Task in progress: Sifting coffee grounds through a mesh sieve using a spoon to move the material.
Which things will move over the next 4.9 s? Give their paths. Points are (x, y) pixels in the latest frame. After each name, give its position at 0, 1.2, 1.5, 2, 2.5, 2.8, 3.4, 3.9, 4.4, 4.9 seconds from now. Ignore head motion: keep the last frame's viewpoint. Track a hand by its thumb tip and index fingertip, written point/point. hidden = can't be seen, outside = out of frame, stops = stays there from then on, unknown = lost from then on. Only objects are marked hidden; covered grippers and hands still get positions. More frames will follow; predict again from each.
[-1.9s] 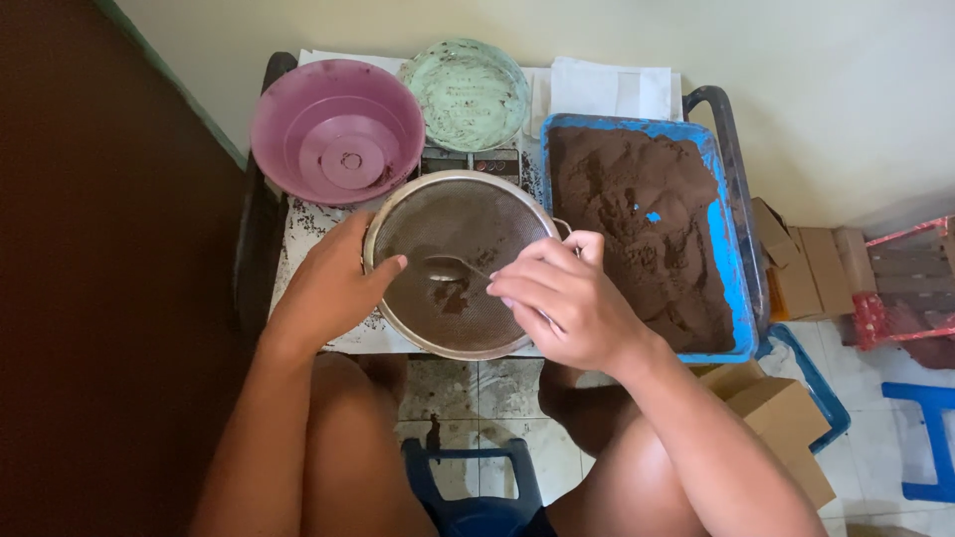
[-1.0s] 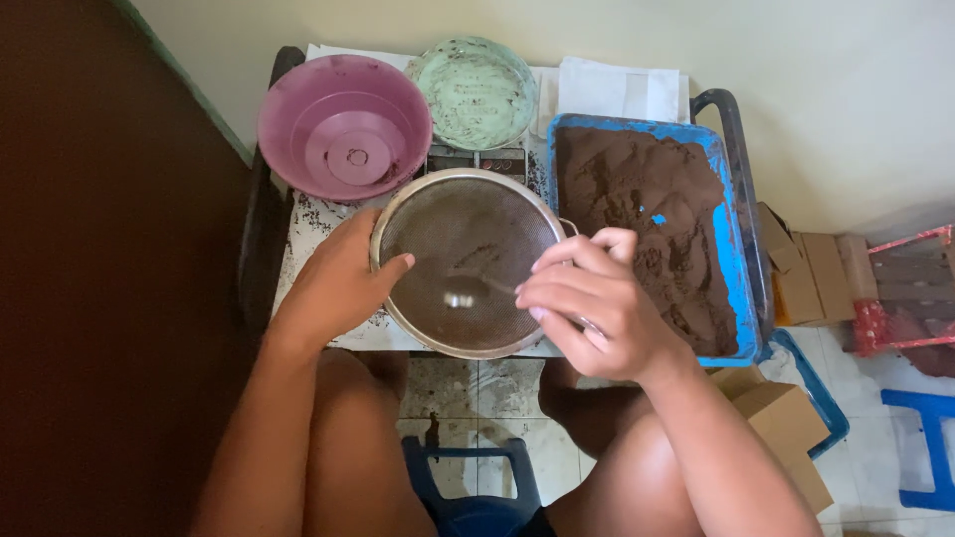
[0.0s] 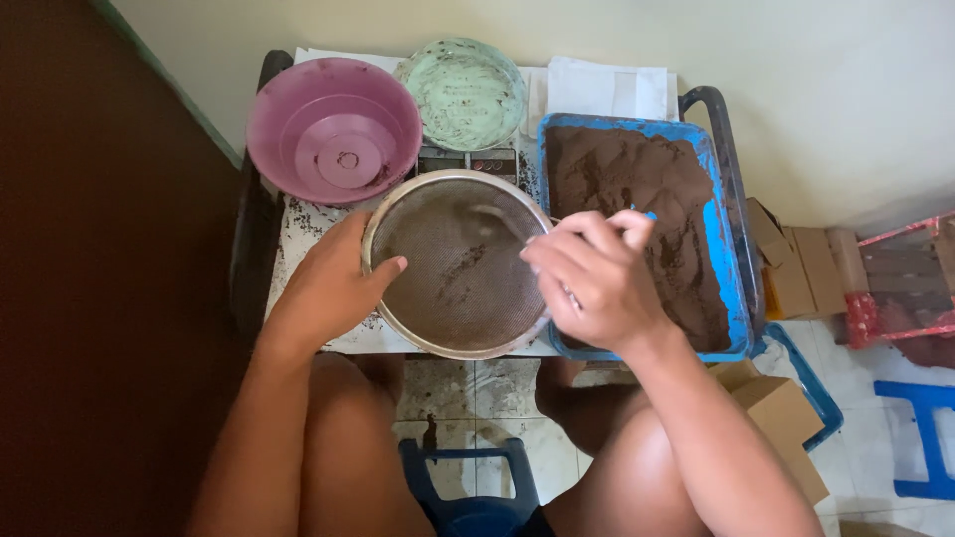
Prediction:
round metal mesh sieve: (461, 264) (464, 264) (464, 264) (463, 266) (463, 266) (464, 266) (459, 242) (476, 218) (467, 237) (454, 262)
long-handled metal spoon: (516, 231) (528, 232) (507, 256) (490, 273) (507, 259) (510, 249) (632, 184) (644, 217) (693, 192) (740, 232)
left hand: (403, 254)/(382, 216) (391, 253)/(373, 217) (397, 254)/(375, 222) (394, 257)/(376, 222) (383, 255)/(364, 223) (373, 254)/(363, 231) (363, 238)/(358, 226) (371, 231)/(369, 221) (366, 237)/(362, 221) (369, 254)/(368, 244)
right hand: (541, 258)/(524, 262) (556, 261)/(541, 263) (539, 278)/(522, 279) (518, 286)/(503, 288) (535, 279)/(521, 287) (539, 279)/(525, 281) (673, 218)/(653, 208) (662, 221)/(647, 215) (726, 200)/(711, 191) (769, 230)/(749, 225)

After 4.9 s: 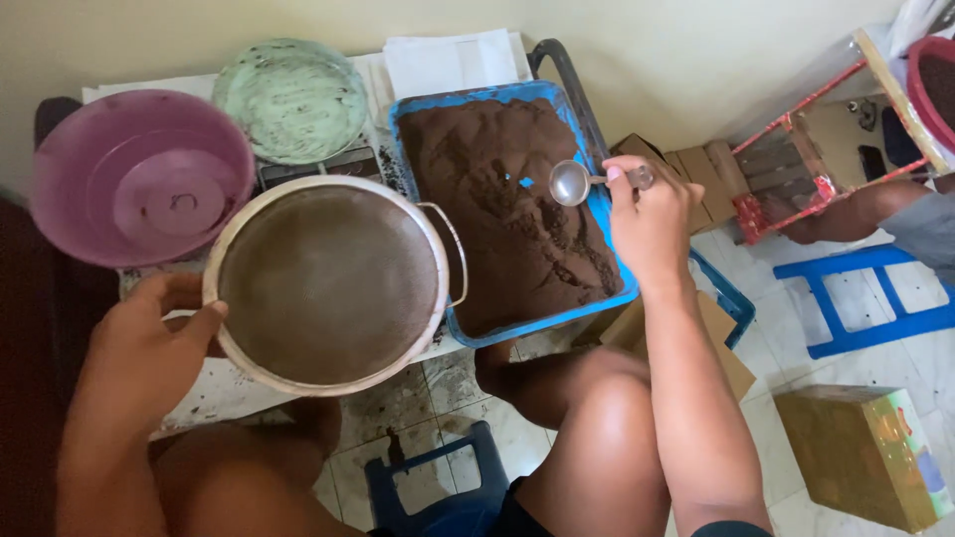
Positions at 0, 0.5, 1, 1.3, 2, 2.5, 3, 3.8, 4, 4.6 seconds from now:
long-handled metal spoon: (597, 180) (589, 192) (467, 209) (490, 161) (563, 183) (557, 173) (480, 179) (577, 177) (561, 173) (547, 161)
left hand: (217, 306)/(218, 294) (237, 302)/(213, 290) (248, 301)/(229, 292) (242, 310)/(223, 290) (252, 307)/(234, 281) (249, 305)/(232, 280) (251, 311)/(232, 292) (257, 306)/(239, 271) (262, 310)/(253, 263) (257, 306)/(251, 262)
right hand: (620, 172)/(603, 172) (617, 177)/(604, 185) (520, 230)/(512, 248) (538, 189)/(523, 180) (579, 186)/(564, 192) (590, 168)/(578, 169) (523, 201)/(506, 198) (604, 169)/(589, 175) (598, 164)/(581, 168) (580, 158)/(567, 162)

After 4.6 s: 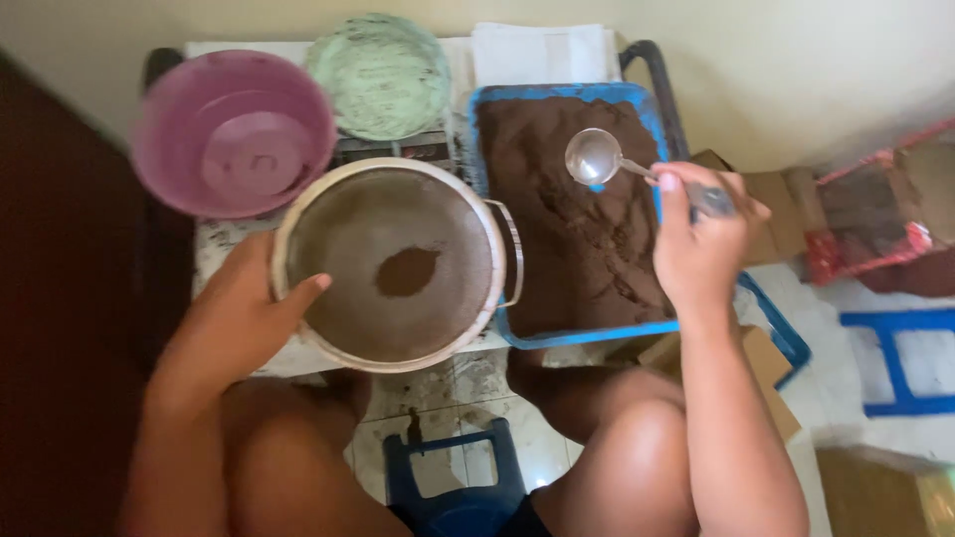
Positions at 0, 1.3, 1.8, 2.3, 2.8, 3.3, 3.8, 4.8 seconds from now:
long-handled metal spoon: (636, 170) (582, 183) (498, 207) (486, 209) (568, 166) (653, 192) (651, 175) (620, 143)
right hand: (673, 171)/(657, 174) (634, 190)/(607, 194) (559, 239)/(534, 233) (527, 240)/(509, 234) (607, 190)/(589, 182) (673, 184)/(657, 193) (684, 170)/(666, 170) (662, 151)/(646, 144)

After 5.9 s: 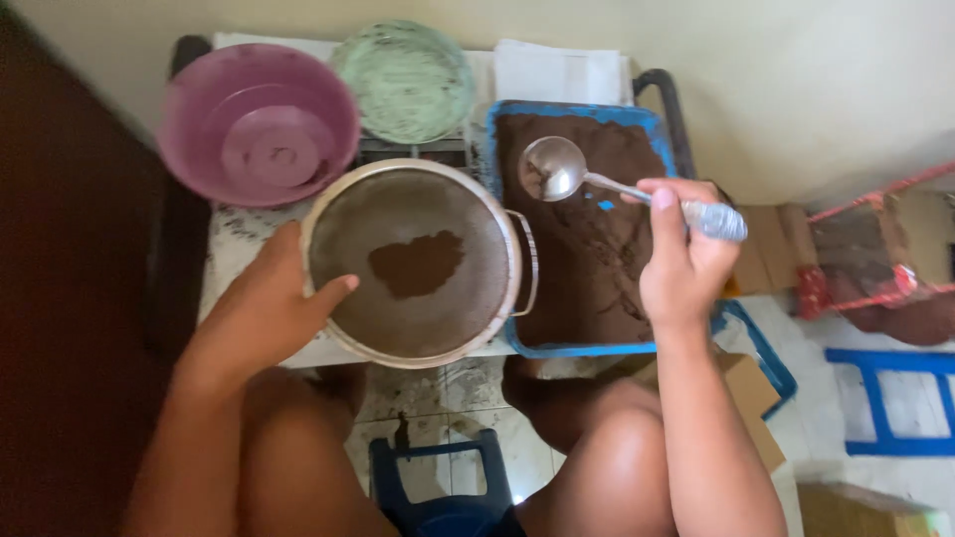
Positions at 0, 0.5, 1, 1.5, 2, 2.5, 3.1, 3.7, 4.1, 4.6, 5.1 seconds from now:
long-handled metal spoon: (615, 185) (555, 175) (645, 202) (629, 214) (507, 207) (618, 164) (626, 213) (472, 221) (521, 180) (611, 210) (549, 191)
left hand: (348, 279)/(327, 234) (346, 280)/(322, 241) (350, 279)/(321, 225) (350, 281)/(327, 219) (348, 281)/(317, 257) (347, 281)/(319, 254) (353, 281)/(316, 242) (350, 284)/(320, 258) (350, 283)/(317, 253) (351, 282)/(310, 245) (356, 279)/(312, 229)
right hand: (669, 188)/(645, 188) (594, 207)/(574, 197) (671, 197)/(657, 200) (655, 202)/(640, 209) (547, 223)/(525, 233) (660, 182)/(638, 178) (652, 200)/(636, 210) (508, 235)/(480, 243) (553, 205)/(535, 211) (633, 198)/(619, 208) (589, 195)/(568, 200)

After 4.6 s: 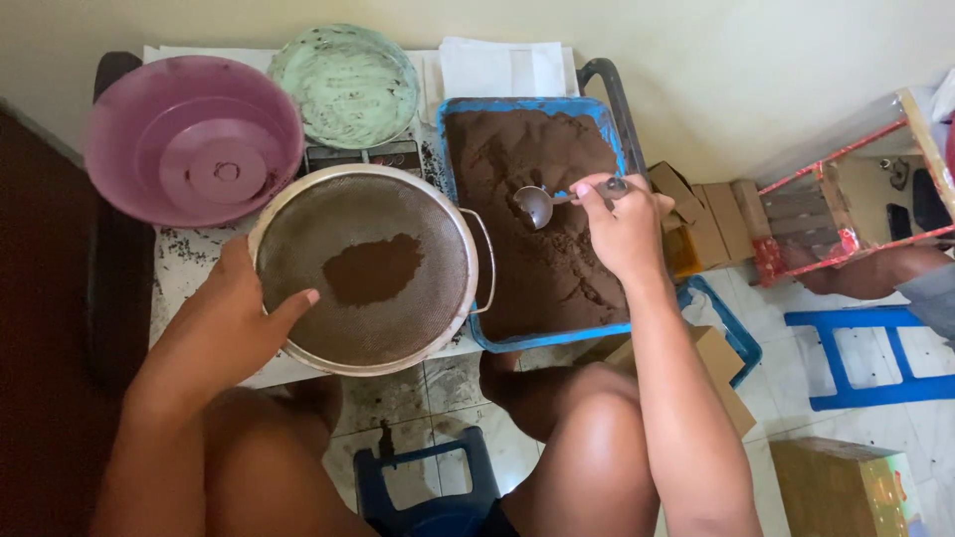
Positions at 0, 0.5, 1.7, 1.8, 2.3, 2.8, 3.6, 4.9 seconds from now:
long-handled metal spoon: (564, 200) (495, 187) (598, 206) (601, 194) (408, 211) (607, 197) (577, 188) (615, 209)
left hand: (307, 296)/(261, 261) (310, 292)/(260, 245) (282, 224)/(268, 195) (296, 228)/(270, 199) (286, 235)/(267, 202) (290, 235)/(273, 200) (299, 240)/(278, 199) (302, 246)/(282, 199)
right hand: (584, 187)/(572, 197) (533, 188)/(514, 195) (637, 183)/(624, 194) (641, 177)/(622, 185) (435, 236)/(417, 231) (640, 184)/(629, 189) (628, 179)/(606, 187) (649, 193)/(638, 203)

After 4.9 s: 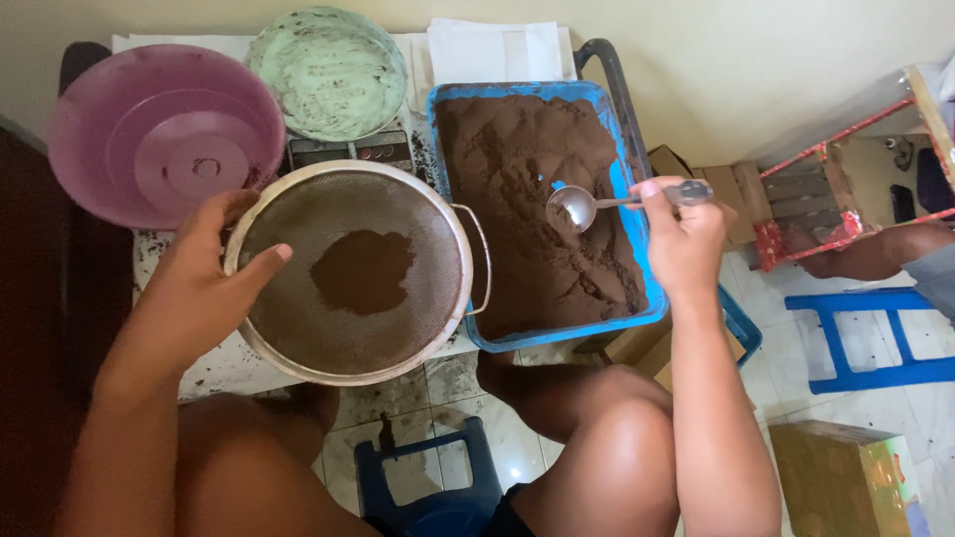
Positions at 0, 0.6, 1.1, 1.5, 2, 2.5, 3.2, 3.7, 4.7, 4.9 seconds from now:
long-handled metal spoon: (615, 201) (434, 235) (625, 167) (591, 197) (595, 180) (398, 221) (602, 188) (594, 202) (525, 171) (600, 169)
right hand: (652, 184)/(640, 194) (482, 255)/(463, 249) (674, 157)/(660, 163) (609, 187)/(600, 195) (643, 166)/(626, 173) (454, 241)/(423, 250) (633, 173)/(621, 178) (621, 178)/(606, 194) (569, 176)/(552, 175) (645, 152)/(627, 161)

